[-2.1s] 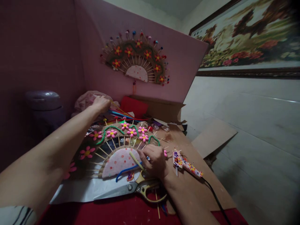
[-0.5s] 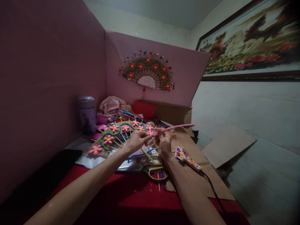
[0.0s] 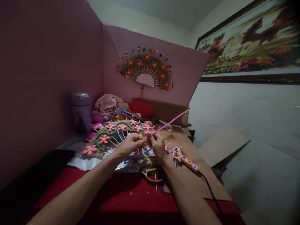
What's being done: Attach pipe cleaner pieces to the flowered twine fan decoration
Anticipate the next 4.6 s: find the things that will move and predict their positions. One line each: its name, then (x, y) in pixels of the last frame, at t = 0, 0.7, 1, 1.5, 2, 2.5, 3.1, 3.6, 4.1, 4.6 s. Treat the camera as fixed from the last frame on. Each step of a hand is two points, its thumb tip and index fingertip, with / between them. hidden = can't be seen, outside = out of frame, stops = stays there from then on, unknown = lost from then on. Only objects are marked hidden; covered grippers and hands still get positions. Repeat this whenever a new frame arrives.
pink pipe cleaner: (166, 125) (189, 133) (172, 123) (197, 160) (180, 126) (166, 141) (168, 141) (164, 141) (169, 137) (167, 143)
left hand: (147, 141)/(145, 146) (142, 137)/(140, 140) (146, 141)/(144, 144) (141, 138)/(140, 139) (143, 139)/(141, 144) (142, 136)/(142, 141) (144, 139)/(142, 143) (140, 134)/(139, 136) (142, 138)/(143, 138) (141, 135)/(139, 139)
right hand: (148, 133)/(148, 139) (143, 139)/(142, 142) (147, 136)/(146, 140) (143, 139)/(142, 142) (145, 138)/(146, 145) (145, 140)/(141, 138) (145, 139)/(142, 140) (144, 137)/(138, 134) (147, 136)/(140, 135) (143, 140)/(140, 140)

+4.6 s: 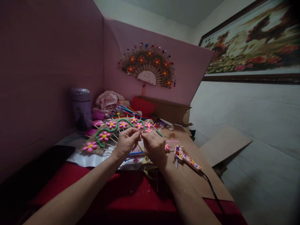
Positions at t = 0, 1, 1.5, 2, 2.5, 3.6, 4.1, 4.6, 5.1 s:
left hand: (142, 132)/(140, 136) (144, 134)/(143, 136) (143, 133)/(142, 137) (145, 137)/(145, 139) (143, 133)/(143, 136) (144, 137)/(145, 138) (144, 132)/(142, 135) (145, 134)/(143, 138) (143, 133)/(142, 135)

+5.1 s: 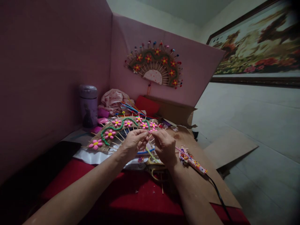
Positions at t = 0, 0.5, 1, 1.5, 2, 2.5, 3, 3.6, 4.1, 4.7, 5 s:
pink pipe cleaner: (177, 148) (175, 147) (152, 135) (152, 132) (177, 145) (152, 134) (181, 143) (178, 142) (179, 146) (180, 145) (181, 143)
left hand: (150, 133)/(148, 134) (146, 136)/(147, 139) (152, 134)/(149, 137) (150, 135)/(153, 134) (150, 137)/(152, 136) (149, 138)/(152, 138) (153, 137)/(152, 137) (150, 132)/(148, 135) (151, 134)/(149, 136) (153, 137)/(150, 142) (153, 138)/(149, 145)
right hand: (155, 137)/(150, 133) (150, 140)/(147, 142) (151, 139)/(150, 140) (152, 137)/(151, 139) (153, 138)/(151, 139) (152, 138)/(151, 140) (155, 137)/(153, 138) (152, 139)/(150, 140) (153, 137)/(151, 138) (154, 136)/(153, 138) (156, 136)/(152, 138)

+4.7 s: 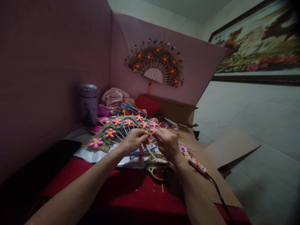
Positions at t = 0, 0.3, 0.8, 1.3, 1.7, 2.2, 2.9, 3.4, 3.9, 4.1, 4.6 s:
pink pipe cleaner: (180, 144) (181, 142) (177, 141) (153, 136) (150, 133) stops
left hand: (153, 135)/(150, 141) (153, 137)/(149, 144) (148, 134)/(146, 140) (153, 141)/(153, 144) (150, 134)/(150, 139) (150, 135)/(150, 136) (152, 135)/(151, 137) stops

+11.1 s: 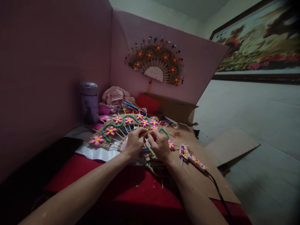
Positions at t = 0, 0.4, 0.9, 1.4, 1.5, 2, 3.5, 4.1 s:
left hand: (146, 135)/(148, 135) (144, 135)/(146, 138) (151, 138)/(147, 144) (149, 138)/(147, 144) (149, 138)/(147, 144) (147, 138)/(147, 143) (141, 123)/(138, 129) (147, 129)/(146, 133)
right hand: (149, 135)/(148, 139) (149, 136)/(148, 140) (151, 138)/(152, 143) (151, 139)/(152, 144) (151, 139)/(153, 144) (150, 139)/(151, 144) (172, 135)/(171, 135) (159, 168)/(155, 164)

